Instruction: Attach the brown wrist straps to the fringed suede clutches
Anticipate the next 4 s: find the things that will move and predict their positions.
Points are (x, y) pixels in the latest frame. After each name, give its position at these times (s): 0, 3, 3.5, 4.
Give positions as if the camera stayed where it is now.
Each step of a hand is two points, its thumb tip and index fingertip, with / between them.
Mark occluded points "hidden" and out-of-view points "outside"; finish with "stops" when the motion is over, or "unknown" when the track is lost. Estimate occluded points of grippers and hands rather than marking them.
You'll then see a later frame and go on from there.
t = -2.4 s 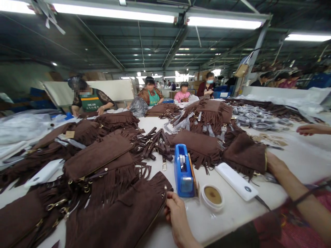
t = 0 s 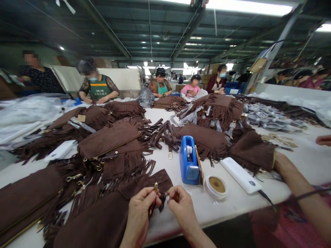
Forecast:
brown fringed suede clutch: (106, 220) (104, 195) stops

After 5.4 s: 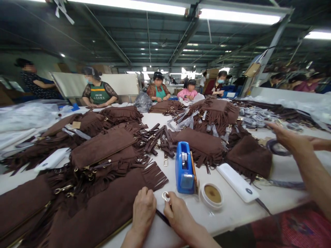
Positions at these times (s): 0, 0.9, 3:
brown fringed suede clutch: (103, 210) (98, 213) (95, 212)
brown wrist strap with metal clasp: (164, 208) (151, 201) (140, 219)
left hand: (149, 195)/(152, 199) (148, 199)/(146, 198) (61, 228)/(66, 219)
right hand: (169, 202)/(164, 199) (152, 200)/(151, 199) (90, 221)/(80, 220)

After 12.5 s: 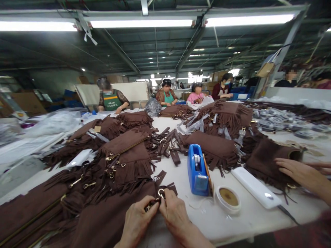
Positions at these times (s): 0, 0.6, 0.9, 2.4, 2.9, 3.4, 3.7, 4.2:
brown fringed suede clutch: (109, 219) (108, 220) (111, 219) (125, 212) (121, 212) (125, 209) (142, 205) (145, 207)
brown wrist strap with metal clasp: (162, 195) (159, 199) (169, 206) hidden hidden hidden (145, 238) (145, 238)
left hand: (156, 203)/(157, 204) (155, 198)/(155, 202) (153, 218)/(154, 205) (79, 205)/(79, 203) (71, 205)/(76, 201) (98, 199)/(101, 197) (100, 207)/(106, 199) (98, 211)/(100, 204)
right hand: (165, 199)/(162, 197) (162, 203)/(159, 201) (170, 209)/(167, 203) unknown

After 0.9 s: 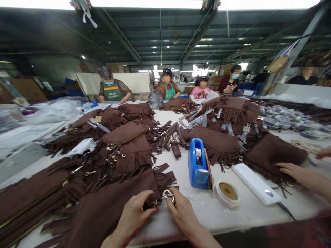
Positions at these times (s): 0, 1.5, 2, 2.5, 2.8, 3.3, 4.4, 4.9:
brown fringed suede clutch: (111, 207) (125, 201) (121, 201) (125, 198) (142, 196) (145, 198) (145, 198) (149, 197)
brown wrist strap with metal clasp: (169, 197) hidden hidden hidden (146, 231) stops
left hand: (152, 208)/(154, 196) (78, 193)/(79, 191) (71, 193)/(76, 189) (97, 188)/(101, 186) (100, 196)/(106, 188) (98, 200)/(100, 193) (102, 204)/(103, 188) (105, 208)/(110, 192)

